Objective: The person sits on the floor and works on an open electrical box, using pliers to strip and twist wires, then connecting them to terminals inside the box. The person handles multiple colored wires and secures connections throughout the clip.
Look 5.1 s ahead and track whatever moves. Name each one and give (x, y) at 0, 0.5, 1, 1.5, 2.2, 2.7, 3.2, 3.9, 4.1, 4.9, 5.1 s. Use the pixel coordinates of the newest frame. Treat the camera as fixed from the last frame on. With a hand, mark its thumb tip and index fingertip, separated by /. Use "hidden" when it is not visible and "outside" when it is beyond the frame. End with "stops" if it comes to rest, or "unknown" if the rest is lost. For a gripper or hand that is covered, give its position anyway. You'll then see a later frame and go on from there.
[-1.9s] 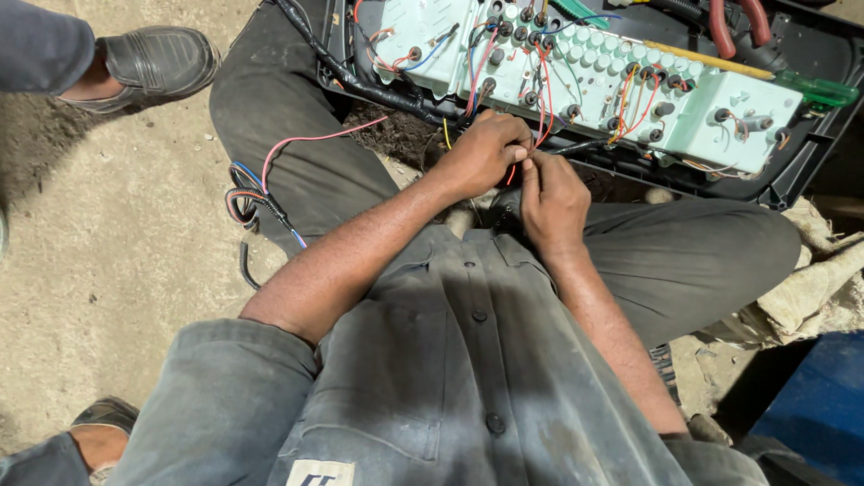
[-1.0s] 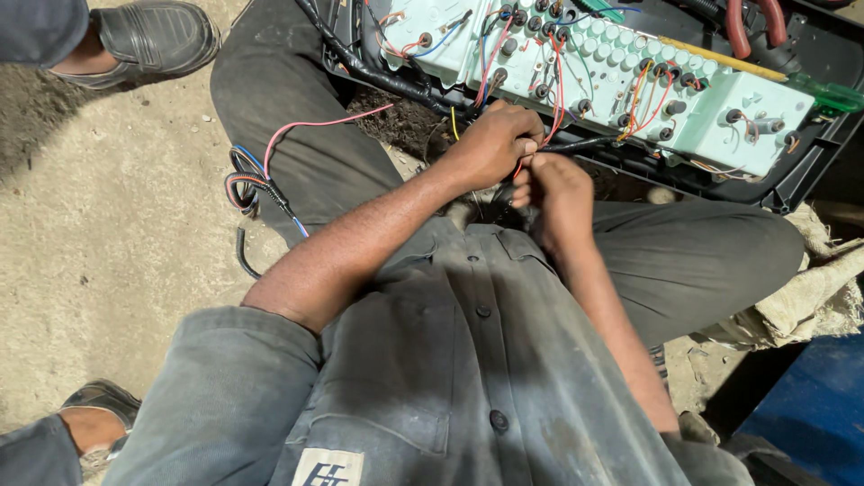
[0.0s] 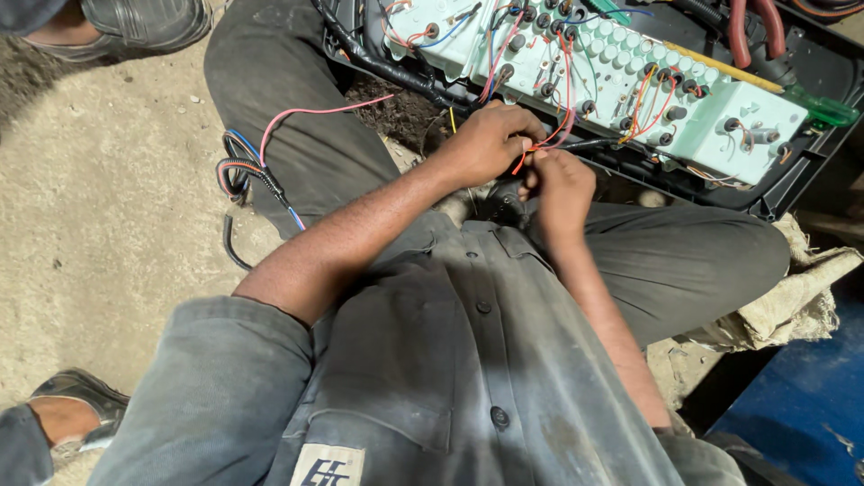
bunch of red and coloured wires: (531, 150) (530, 146) (534, 142) (535, 143) (551, 146) (519, 144) (516, 144) (510, 140) (508, 148) (519, 145) (524, 144)
left hand: (528, 145)/(537, 134) (525, 145)/(529, 135) (536, 140)/(534, 128) (525, 146)/(528, 129) (540, 147)/(539, 138) (525, 123)/(507, 122) (513, 132)/(507, 127) (498, 137)/(499, 128) (487, 160)/(493, 151) (529, 124)/(531, 115) (523, 141)/(523, 130)
right hand: (535, 156)/(536, 153) (563, 153)/(546, 138) (559, 150)/(549, 139) (543, 151)/(550, 144) (561, 150)/(543, 147) (553, 145)/(538, 149) (549, 143)/(535, 152) (519, 144)/(525, 136) (519, 135)/(513, 136) (495, 143)/(508, 129) (492, 148)/(536, 106)

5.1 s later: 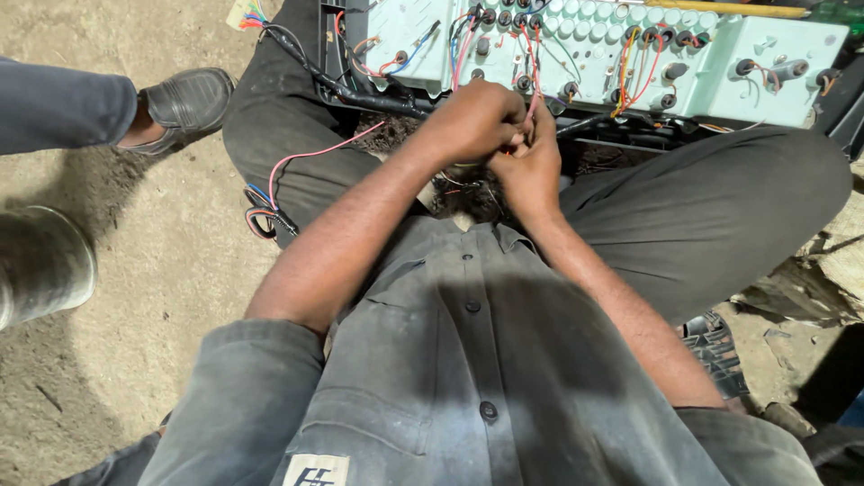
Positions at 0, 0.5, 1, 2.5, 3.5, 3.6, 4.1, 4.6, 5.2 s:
left hand: (517, 134)/(517, 124) (509, 115)/(503, 121) (507, 113)/(501, 126) (510, 93)/(489, 108) (510, 89)/(489, 103) (508, 91)/(488, 105) (505, 84)/(486, 98) (503, 73)/(485, 96) (506, 79)/(489, 99)
right hand: (489, 148)/(528, 97) (494, 155)/(514, 119) (498, 150)/(504, 130) (503, 151)/(517, 122) (495, 152)/(524, 118) (496, 152)/(521, 118) (497, 146)/(511, 124) (503, 134)/(510, 124) (501, 139)/(506, 125)

